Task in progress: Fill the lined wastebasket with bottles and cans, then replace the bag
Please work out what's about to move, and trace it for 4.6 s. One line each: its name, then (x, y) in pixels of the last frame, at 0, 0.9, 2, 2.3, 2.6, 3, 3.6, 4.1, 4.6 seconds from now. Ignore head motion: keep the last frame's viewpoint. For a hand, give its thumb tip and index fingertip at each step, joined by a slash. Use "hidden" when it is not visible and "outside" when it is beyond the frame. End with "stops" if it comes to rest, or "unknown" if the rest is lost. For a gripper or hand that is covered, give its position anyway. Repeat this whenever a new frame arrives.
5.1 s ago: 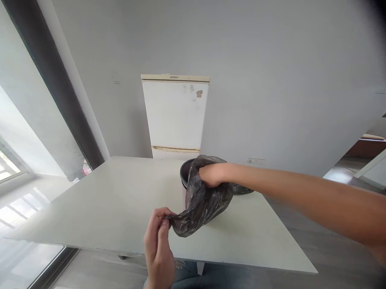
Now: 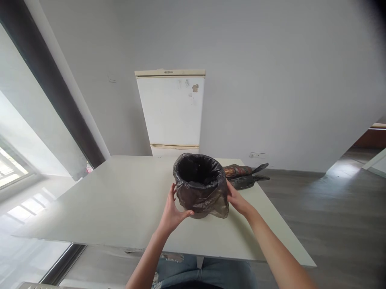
black plastic bin liner: (201, 184) (187, 174) stops
small round wastebasket: (199, 188) (186, 178) stops
black trash bag with handles: (242, 177) (242, 177) (229, 178) (243, 181) (252, 195) (243, 195) (241, 198) (241, 200) (239, 200)
left hand: (193, 210)/(174, 183) (181, 196)/(174, 181) (172, 214)/(174, 206) (172, 214)/(174, 205) (172, 213)/(173, 205) (171, 214)/(173, 205) (172, 214)/(173, 205) (172, 213)/(174, 205) (195, 222)/(201, 220)
right hand: (224, 195)/(216, 175) (195, 195)/(199, 172) (248, 178)/(252, 181) (268, 167)/(269, 169) (264, 163)/(265, 166) (259, 166)/(259, 169) (255, 167)/(256, 171) (250, 171)/(251, 174) (248, 173)/(248, 177)

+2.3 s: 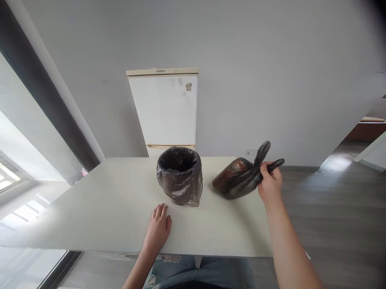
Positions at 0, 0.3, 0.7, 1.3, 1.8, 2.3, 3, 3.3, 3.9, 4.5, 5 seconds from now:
black trash bag with handles: (237, 179) (245, 194) (236, 194) (233, 197) (232, 199) (231, 200) (235, 206) (235, 206) (238, 209) (236, 206) (231, 204)
left hand: (168, 215)/(170, 206) (167, 215)/(169, 206) (167, 215)/(169, 206) (168, 215)/(169, 206) (168, 214)/(170, 206) (188, 223)/(194, 221) (222, 183)/(224, 178) (218, 180)/(222, 181) (216, 178)/(220, 181) (221, 183)/(224, 178) (202, 181)/(206, 183)
right hand: (261, 164)/(262, 166) (256, 160)/(258, 163) (251, 164)/(252, 167) (247, 165)/(248, 169) (242, 169)/(243, 173) (240, 172)/(241, 175) (232, 175)/(231, 179) (238, 172)/(232, 178) (231, 179)/(224, 177) (243, 168)/(248, 172) (253, 168)/(252, 172)

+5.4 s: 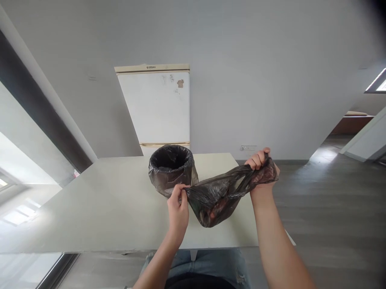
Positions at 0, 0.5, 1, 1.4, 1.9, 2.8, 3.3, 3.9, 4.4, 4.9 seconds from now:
black trash bag with handles: (217, 199) (216, 202) (219, 203) (221, 204) (219, 201) (223, 205) (228, 204) (213, 205) stops
clear bottle with teal cap: hidden hidden hidden hidden hidden (210, 213) (208, 205) (116, 201) (109, 192) (110, 187)
orange soda can: hidden hidden hidden (219, 222) (219, 222) (219, 222) (222, 223) (220, 208) (229, 193) (218, 201)
left hand: (183, 190)/(188, 190) (178, 212)/(183, 207) (201, 219)/(205, 212) (191, 216)/(195, 217) (205, 226)/(213, 224) (209, 220)/(206, 212) (203, 216)/(203, 205) (114, 191)/(103, 185) (106, 180)/(97, 177) (123, 187)/(103, 185)
right hand: (267, 153)/(267, 154) (247, 171)/(245, 181) (235, 199)/(247, 208) (244, 201)/(243, 207) (223, 206)/(217, 207) (233, 224)/(222, 224) (232, 222)/(218, 217) (234, 212)/(222, 198) (240, 196)/(237, 182) unknown

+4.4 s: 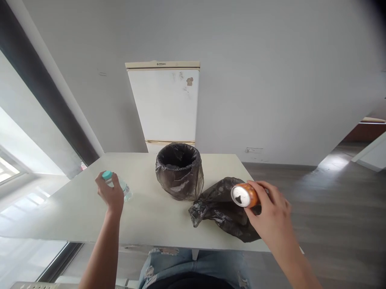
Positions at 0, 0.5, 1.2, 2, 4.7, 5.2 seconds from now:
clear bottle with teal cap: (117, 186) (118, 182) (123, 170) stops
orange soda can: (249, 195) (241, 204) (222, 228) (132, 194) (134, 180) (135, 176)
left hand: (114, 175)/(106, 171) (130, 182)/(111, 179) (116, 187)/(107, 187) (145, 201)/(134, 194) (143, 184)/(118, 182) (145, 181)/(122, 179)

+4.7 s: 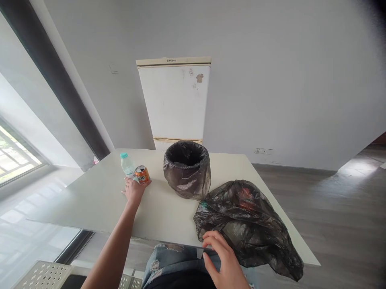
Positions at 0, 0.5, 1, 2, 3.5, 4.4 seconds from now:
black trash bag with handles: (247, 223) (247, 223) (247, 223) (247, 223) (244, 218) (240, 216)
left hand: (150, 180)/(127, 176) (152, 177)/(131, 174) (155, 182)/(143, 179) (154, 182)/(145, 178) (148, 180)/(149, 186) (148, 180)/(150, 185)
right hand: (207, 250)/(205, 251) (208, 250)/(205, 251) (208, 250)/(205, 252) (249, 238)/(248, 239) (225, 207)/(218, 199) (216, 210)/(204, 206)

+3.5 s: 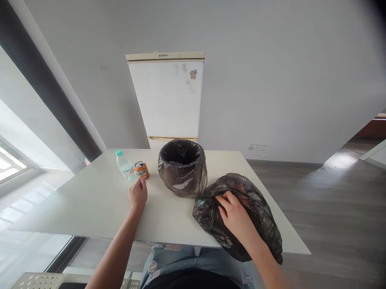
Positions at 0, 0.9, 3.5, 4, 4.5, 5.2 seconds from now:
black trash bag with handles: (240, 214) (236, 212) (237, 216) (237, 216) (239, 215) (240, 223)
orange soda can: hidden hidden (241, 193) (241, 193) (241, 193) (237, 202)
left hand: (142, 181)/(144, 187) (143, 181)/(145, 185) (126, 190)/(111, 185) (124, 186)/(109, 186) (128, 191)/(102, 189) (130, 196)/(124, 194)
right hand: (221, 205)/(214, 197) (213, 208)/(200, 205) (228, 241)/(220, 234) (237, 224)/(232, 214) (240, 212)/(238, 199) (233, 198)/(238, 192)

